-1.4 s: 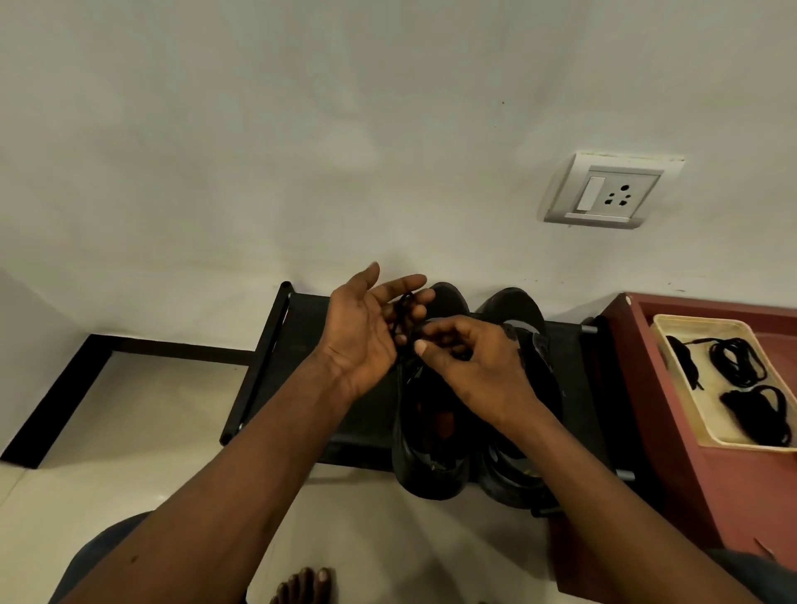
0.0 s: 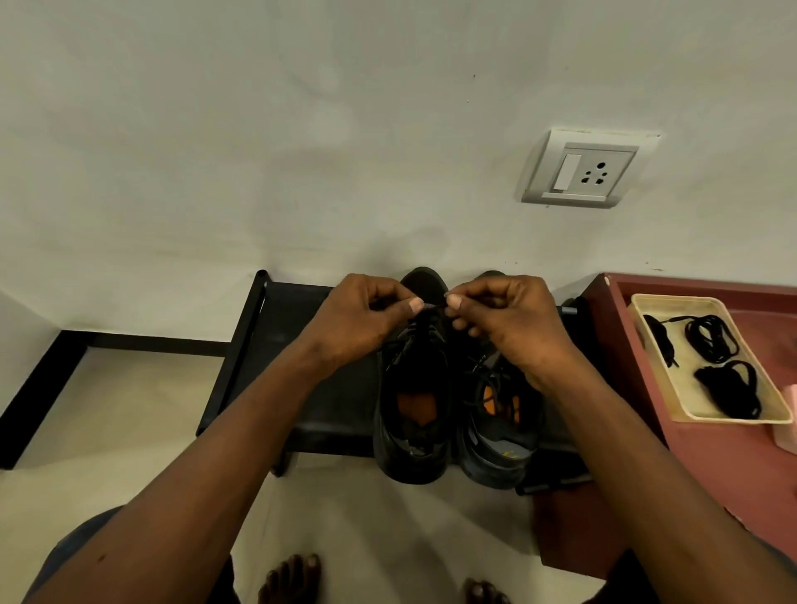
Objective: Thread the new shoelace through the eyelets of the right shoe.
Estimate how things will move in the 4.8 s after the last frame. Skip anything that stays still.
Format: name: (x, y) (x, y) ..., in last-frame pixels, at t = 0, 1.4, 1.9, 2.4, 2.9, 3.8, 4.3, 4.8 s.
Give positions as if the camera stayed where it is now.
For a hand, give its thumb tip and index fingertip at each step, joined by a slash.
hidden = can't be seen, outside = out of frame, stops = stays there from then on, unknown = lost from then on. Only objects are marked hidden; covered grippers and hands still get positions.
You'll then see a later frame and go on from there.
black shoelace: (432, 308) (439, 345) (444, 349) (509, 279) (443, 339) (448, 328) (463, 334) (443, 335)
left hand: (418, 301)/(422, 311) (431, 354)/(429, 356) (439, 348)/(437, 343) (424, 328)/(417, 332) (424, 323)/(430, 320) (428, 345)/(431, 319) (415, 365)/(425, 322) (423, 354)/(425, 326)
right hand: (451, 301)/(447, 296) (450, 353)/(445, 339) (455, 350)/(447, 351) (535, 253)/(530, 250) (449, 349)/(444, 346) (466, 312)/(464, 313) (486, 328)/(484, 334) (457, 334)/(453, 335)

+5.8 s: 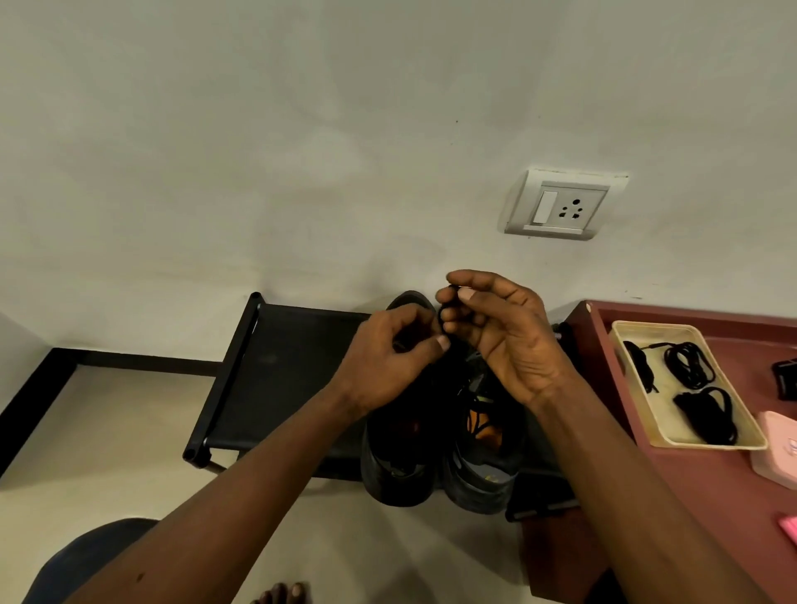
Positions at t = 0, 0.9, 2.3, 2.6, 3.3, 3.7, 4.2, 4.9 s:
black shoelace: (443, 316) (406, 340) (400, 372) (395, 371) (392, 370) (390, 368) (352, 313) (392, 359)
left hand: (444, 337)/(440, 336) (387, 316)/(394, 313) (391, 379)/(387, 372) (383, 375)/(387, 372) (380, 364)/(386, 368) (378, 357)/(380, 363) (303, 268)/(316, 272) (383, 365)/(384, 369)
right hand: (461, 294)/(449, 280) (458, 325)/(459, 293) (408, 375)/(408, 379) (404, 370)/(402, 375) (395, 371)/(396, 377) (402, 373)/(402, 375) (407, 377)/(403, 374) (410, 375)/(418, 349)

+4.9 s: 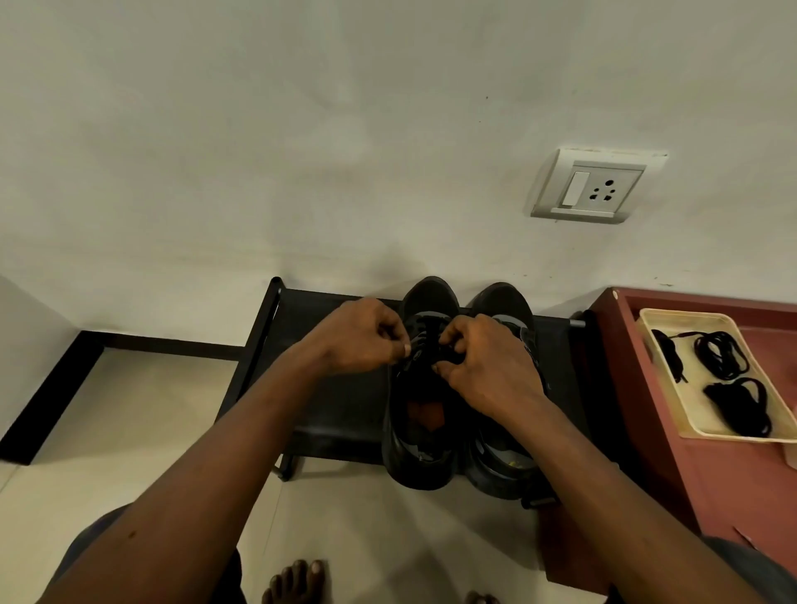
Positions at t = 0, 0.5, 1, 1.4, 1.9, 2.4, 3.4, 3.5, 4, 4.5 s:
black shoelace: (415, 344) (366, 279) (427, 345) (429, 345) (430, 348) (435, 334) (437, 292) (447, 279) (488, 210) (527, 187)
left hand: (406, 350)/(407, 353) (327, 239)/(334, 242) (406, 358)/(410, 352) (405, 346)/(403, 350) (376, 343)/(376, 350) (413, 318)/(430, 310) (430, 194)/(449, 205) (423, 175)/(463, 176) (533, 20)/(536, 63) outside
right hand: (433, 360)/(441, 334) (432, 360)/(449, 339) (449, 365)/(444, 347) (464, 357)/(452, 359) (490, 359)/(478, 361) (465, 338)/(450, 326) (540, 215)/(525, 214) (567, 185)/(540, 186) (621, 118)/(603, 135) outside

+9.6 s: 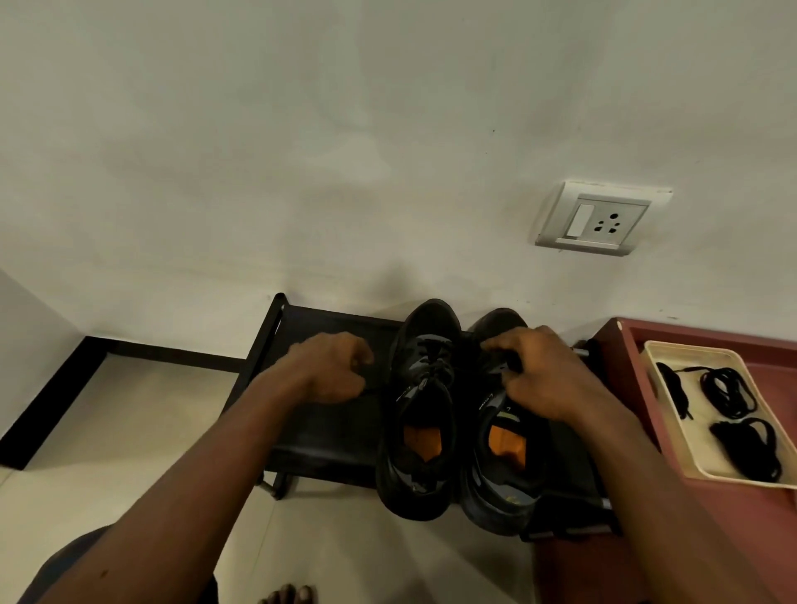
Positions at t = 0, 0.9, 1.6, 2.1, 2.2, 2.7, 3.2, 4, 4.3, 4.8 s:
black shoelace: (426, 367) (425, 379) (427, 381) (423, 352) (425, 345) (435, 337) (436, 342) (439, 347) stops
left hand: (351, 383)/(363, 368) (359, 373)/(348, 376) (369, 361)/(353, 371) (413, 316)/(422, 340) (422, 304)/(430, 331) (425, 328)/(435, 320) (433, 344)/(440, 337) (435, 332)/(433, 337) (441, 361)/(450, 361) (447, 362)/(442, 350)
right hand: (511, 378)/(485, 344) (485, 382)/(480, 392) (498, 373)/(500, 385) (462, 326)/(455, 348) (461, 313)/(452, 335) (449, 336)/(435, 328) (438, 353)/(441, 345) (439, 352)/(447, 345) (448, 343)/(458, 340) (447, 344)/(457, 345)

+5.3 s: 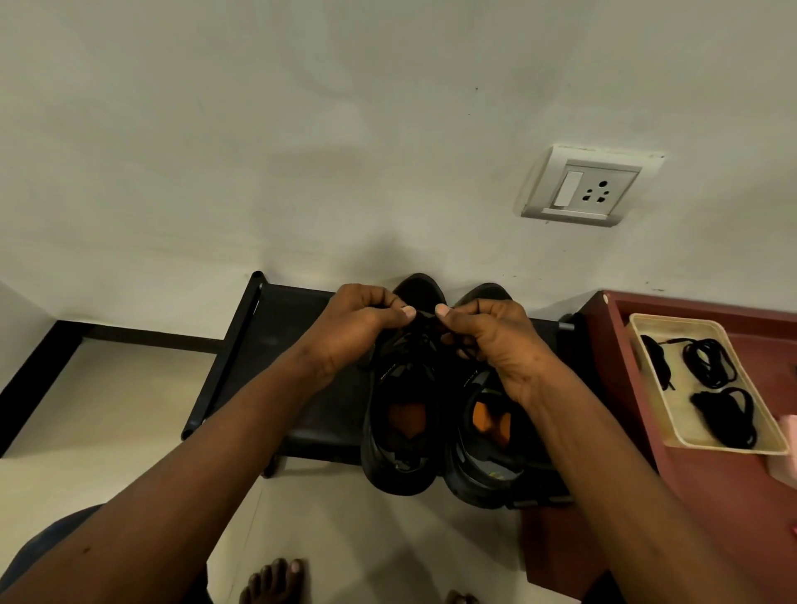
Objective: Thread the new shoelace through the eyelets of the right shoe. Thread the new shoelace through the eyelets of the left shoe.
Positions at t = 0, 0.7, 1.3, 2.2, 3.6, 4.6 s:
black shoelace: (425, 321) (407, 347) (411, 350) (406, 347) hidden hidden
coiled black shoelace: (707, 361) (707, 361) (707, 361) (707, 361) (701, 353) (667, 294)
left hand: (409, 311)/(405, 326) (341, 335)/(344, 342) (353, 358)/(356, 353) (377, 329)/(383, 319) (473, 372)/(454, 325) (555, 384)/(538, 299)
right hand: (432, 307)/(443, 322) (465, 330)/(479, 343) (469, 330)/(475, 324) (429, 362)/(433, 338) (655, 348)/(665, 353) (732, 302)/(729, 286)

